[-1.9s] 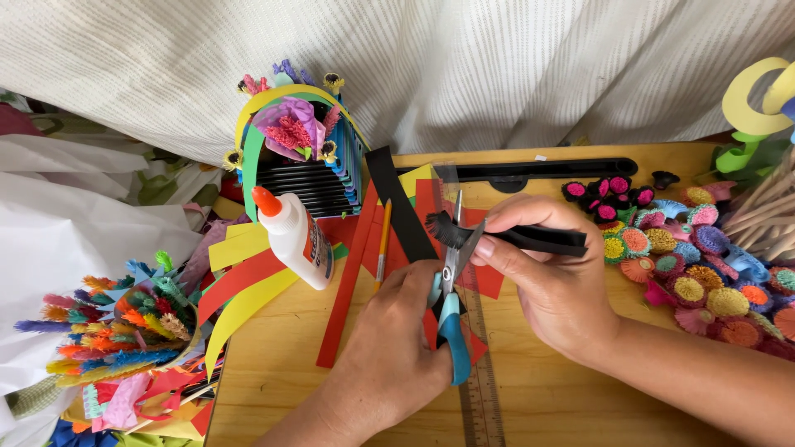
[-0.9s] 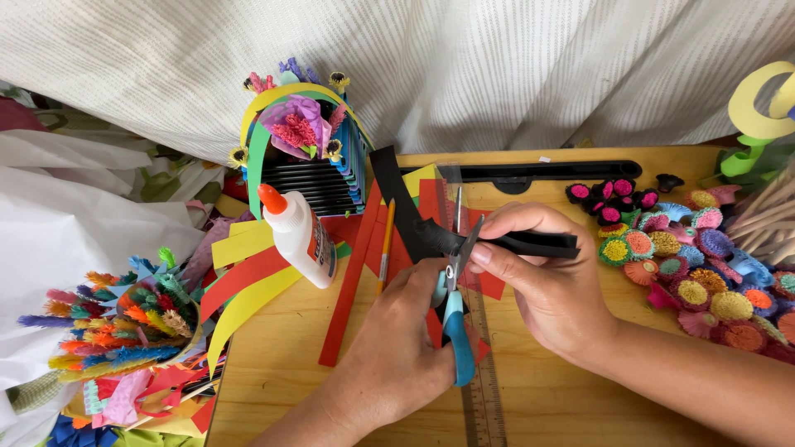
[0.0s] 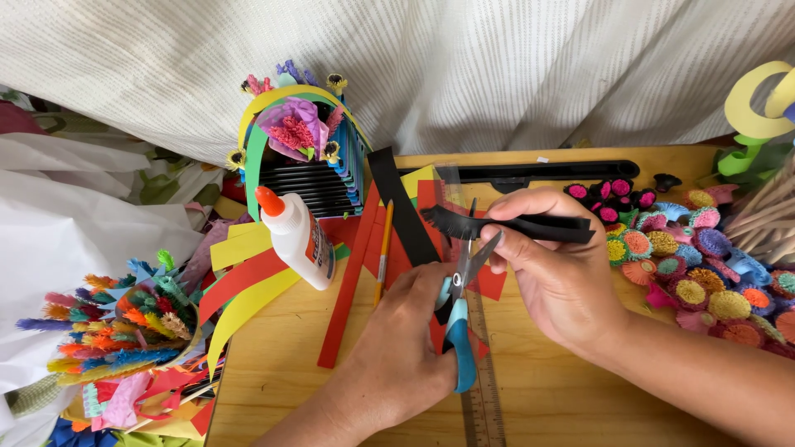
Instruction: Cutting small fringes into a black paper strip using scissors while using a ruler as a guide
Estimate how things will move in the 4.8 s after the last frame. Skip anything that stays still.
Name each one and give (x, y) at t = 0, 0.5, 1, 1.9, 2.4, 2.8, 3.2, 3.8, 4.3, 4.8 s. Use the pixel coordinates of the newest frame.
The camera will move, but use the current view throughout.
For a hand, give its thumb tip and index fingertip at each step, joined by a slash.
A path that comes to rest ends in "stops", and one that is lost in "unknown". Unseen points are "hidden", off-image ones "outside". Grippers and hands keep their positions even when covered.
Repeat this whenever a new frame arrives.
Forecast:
fringed black paper strip: (509, 226) (505, 234) (499, 241) stops
left hand: (467, 343)/(470, 279) (470, 342)/(473, 278) (469, 344)/(469, 295) (461, 343)/(455, 316) (471, 345)/(457, 314) (465, 334)/(466, 307) (466, 340)/(458, 315) (466, 336)/(456, 317) (459, 336)/(451, 319) (461, 338)/(468, 306)
right hand: (494, 239)/(500, 216) (483, 248)/(494, 228) (476, 256)/(486, 233) stops

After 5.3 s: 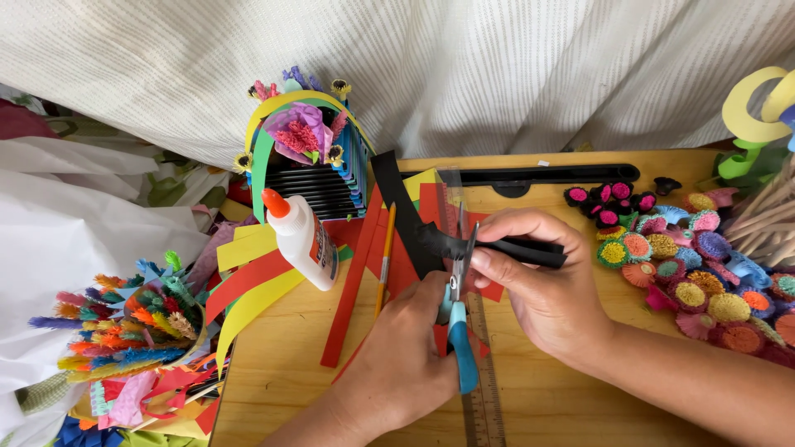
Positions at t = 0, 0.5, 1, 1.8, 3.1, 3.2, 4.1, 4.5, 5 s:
blue-handled scissors: (456, 298) (455, 296) (456, 297) (457, 295) (361, 249) (367, 248) (376, 240) (378, 241) (382, 243)
fringed black paper strip: (496, 246) (494, 245) (494, 246) (493, 242) (510, 221) (498, 236) (490, 271) (491, 272) (494, 277)
left hand: (469, 345)/(460, 314) (468, 343)/(462, 309) (470, 344)/(463, 313) (467, 338)/(451, 325) (421, 286)/(394, 234) (429, 283)/(399, 234) (421, 278)/(404, 241) (425, 280)/(407, 241) (428, 281)/(412, 242)
right hand: (476, 260)/(482, 241) (475, 259)/(482, 241) (476, 260)/(483, 245) (478, 258)/(489, 231) (500, 231)/(511, 217) (489, 248)/(500, 236) (458, 289)/(457, 270) (456, 296)/(453, 266) (456, 302)/(447, 256)

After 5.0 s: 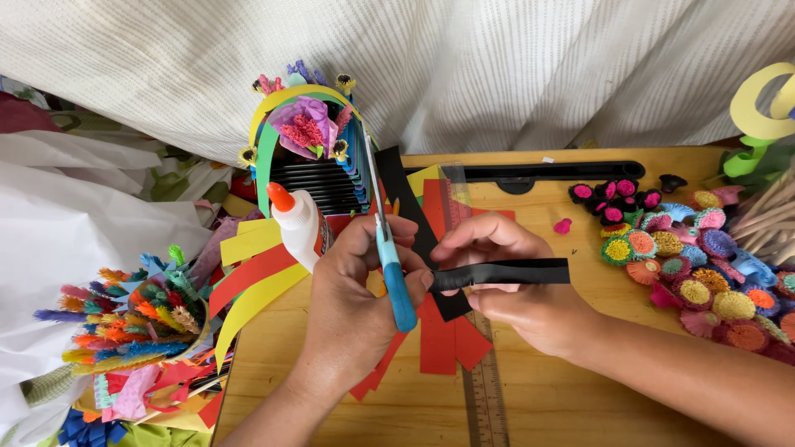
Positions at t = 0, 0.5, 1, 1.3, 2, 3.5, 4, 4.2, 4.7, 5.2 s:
blue-handled scissors: (385, 237) (403, 253) (460, 302) (457, 290) (456, 281) stops
fringed black paper strip: (497, 272) (531, 215) (550, 194) (533, 208) (514, 223) (523, 222) (519, 221) (517, 225) (505, 232) (503, 235)
left hand: (430, 276)/(415, 237) (445, 293)/(402, 227) (441, 359)/(450, 313) (451, 343)/(453, 297) (482, 322)/(450, 292) (480, 327)/(456, 301) (482, 327)/(457, 298) (483, 327)/(460, 296) (484, 326)/(473, 282) (485, 327)/(478, 279)
right hand: (459, 298)/(449, 251) (512, 219)/(513, 205) (526, 202)/(535, 177) (509, 218)/(521, 198) (494, 243)/(503, 209) (496, 235)/(506, 212) (497, 236)/(506, 210) (496, 239)/(505, 218) (485, 248)/(497, 229) (482, 253)/(495, 232)

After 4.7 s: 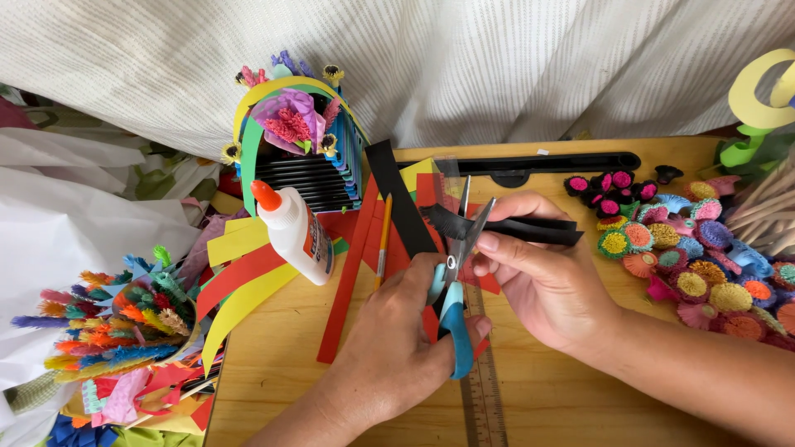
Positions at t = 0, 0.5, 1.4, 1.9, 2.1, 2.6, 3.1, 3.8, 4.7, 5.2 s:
left hand: (482, 325)/(470, 280) (484, 326)/(476, 276) (467, 323)/(460, 275) (463, 319)/(460, 282) (469, 324)/(462, 279) (466, 333)/(461, 283) (470, 330)/(466, 271) (472, 331)/(473, 270) (467, 318)/(465, 272) (474, 338)/(465, 285)
right hand: (482, 245)/(495, 224) (480, 249)/(493, 227) (477, 246)/(487, 228) (476, 246)/(486, 228) (481, 242)/(485, 227) (490, 235)/(494, 220) (487, 238)/(496, 218) (482, 249)/(491, 230) (482, 246)/(485, 228) (493, 233)/(500, 212)

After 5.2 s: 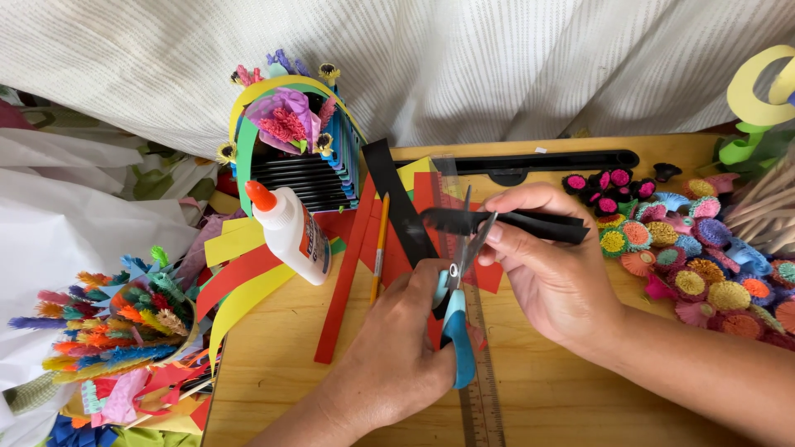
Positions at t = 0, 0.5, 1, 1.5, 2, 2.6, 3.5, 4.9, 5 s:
fringed black paper strip: (506, 219) (503, 226) (498, 229) (495, 232) (490, 236) (492, 234) stops
left hand: (471, 338)/(462, 285) (467, 335)/(465, 278) (462, 334)/(467, 269) (468, 330)/(471, 269) (467, 326)/(464, 272) (465, 324)/(464, 272) (469, 336)/(462, 276) (464, 327)/(465, 278) (454, 330)/(463, 276)
right hand: (490, 232)/(497, 211) (483, 240)/(493, 219) (480, 242)/(491, 221) (477, 248)/(483, 232) (474, 250)/(480, 232) (476, 248)/(480, 231) (480, 243)/(488, 219) stops

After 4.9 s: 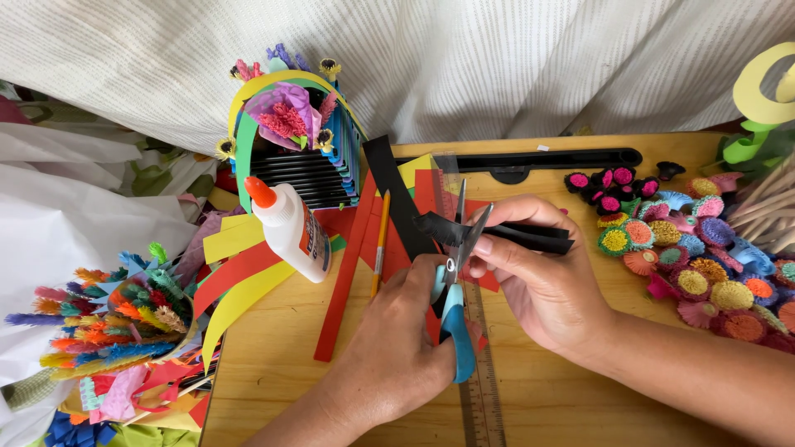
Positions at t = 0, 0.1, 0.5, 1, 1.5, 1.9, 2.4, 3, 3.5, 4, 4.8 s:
blue-handled scissors: (452, 279) (452, 280) (446, 276) (457, 300) (456, 292) (455, 291) (456, 294) (446, 282) (447, 279) (446, 277) (443, 274)
fringed black paper strip: (498, 230) (498, 229) (504, 218) (532, 189) (523, 196) (524, 197) (519, 195) (516, 201) (506, 217) (495, 220) (498, 224)
left hand: (466, 326)/(468, 277) (456, 329)/(465, 275) (468, 326)/(459, 292) (437, 358)/(435, 326) (440, 350)/(446, 305) (441, 349)/(441, 309) (440, 353)/(444, 310) (428, 340)/(430, 296) (442, 328)/(435, 284) (430, 334)/(437, 271) (443, 321)/(435, 261)
right hand: (481, 246)/(488, 227) (482, 244)/(489, 221) (485, 230)/(494, 210) (506, 196)/(518, 178) (500, 207)/(513, 184) (501, 207)/(513, 185) (502, 207)/(512, 186) (500, 211)/(510, 192) (488, 230)/(497, 209) (485, 233)/(491, 208) (480, 236)/(488, 214)

